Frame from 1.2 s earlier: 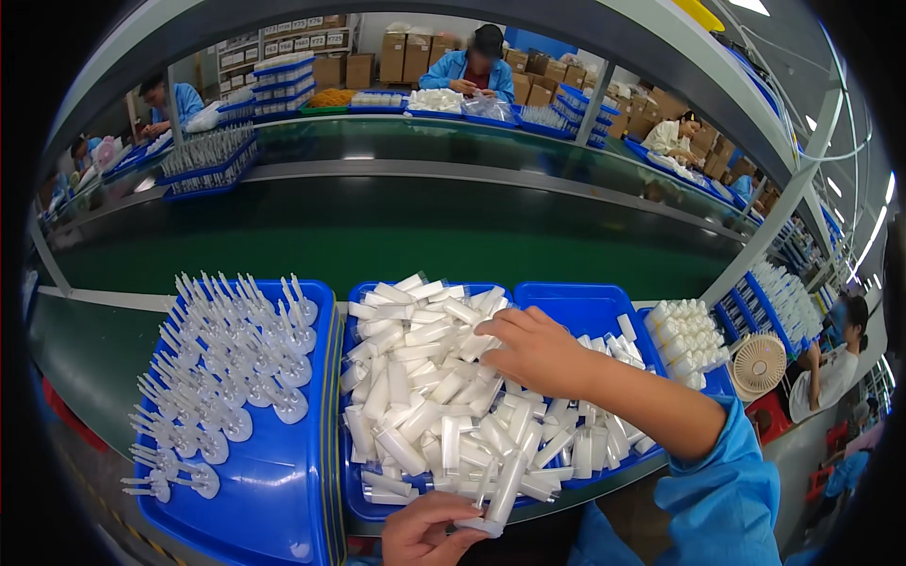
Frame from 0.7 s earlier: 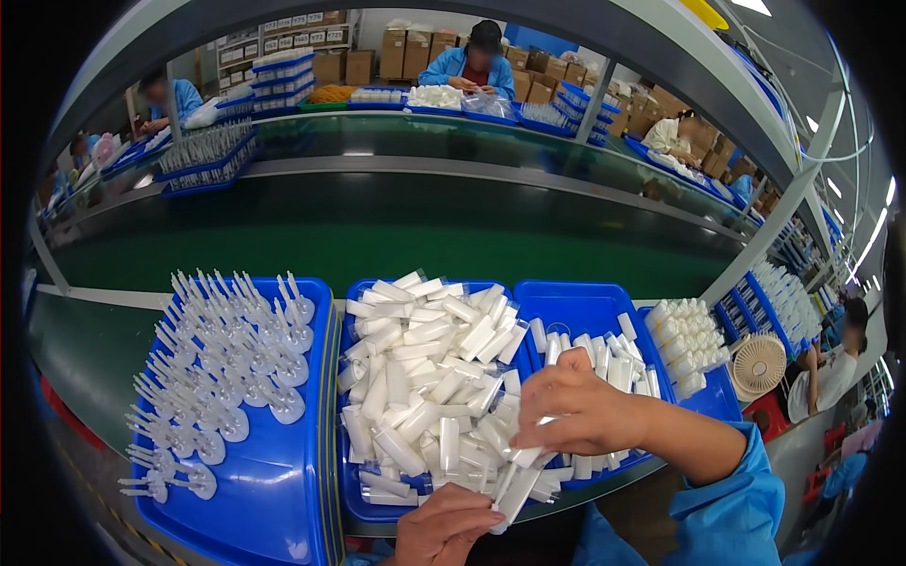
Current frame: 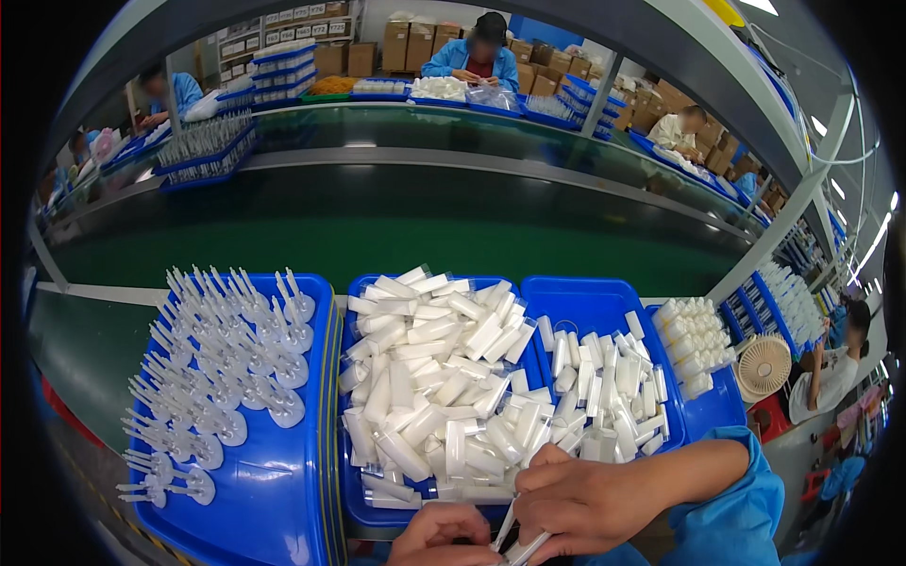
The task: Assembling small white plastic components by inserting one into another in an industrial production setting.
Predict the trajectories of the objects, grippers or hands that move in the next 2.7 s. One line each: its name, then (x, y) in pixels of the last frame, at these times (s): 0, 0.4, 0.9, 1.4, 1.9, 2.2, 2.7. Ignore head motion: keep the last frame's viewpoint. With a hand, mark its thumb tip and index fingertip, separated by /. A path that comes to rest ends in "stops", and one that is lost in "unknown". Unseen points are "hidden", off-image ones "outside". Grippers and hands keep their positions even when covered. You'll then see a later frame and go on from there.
clear pronged plastic base with white sleeve: (518, 552) (493, 519) (511, 504) (513, 508) (522, 528) (515, 533) (505, 526)
white plastic sleeve: (521, 479) (508, 495) (524, 483) (525, 492) hidden hidden hidden
white plastic sleeve: hidden (474, 339) (514, 414) (532, 441) (541, 493) (527, 507) (516, 502)
left hand: outside/(498, 555) (482, 547)/(474, 531) (497, 531)/(496, 523) (502, 529)/(505, 523) (512, 545)/(504, 536) (508, 549)/(492, 537) (503, 556)/(491, 540)
right hand: outside/(520, 540) (487, 360)/(471, 342) (507, 394)/(481, 361) (535, 432)/(530, 423) (546, 481)/(541, 473) (513, 494)/(500, 475) (490, 359)/(488, 343)

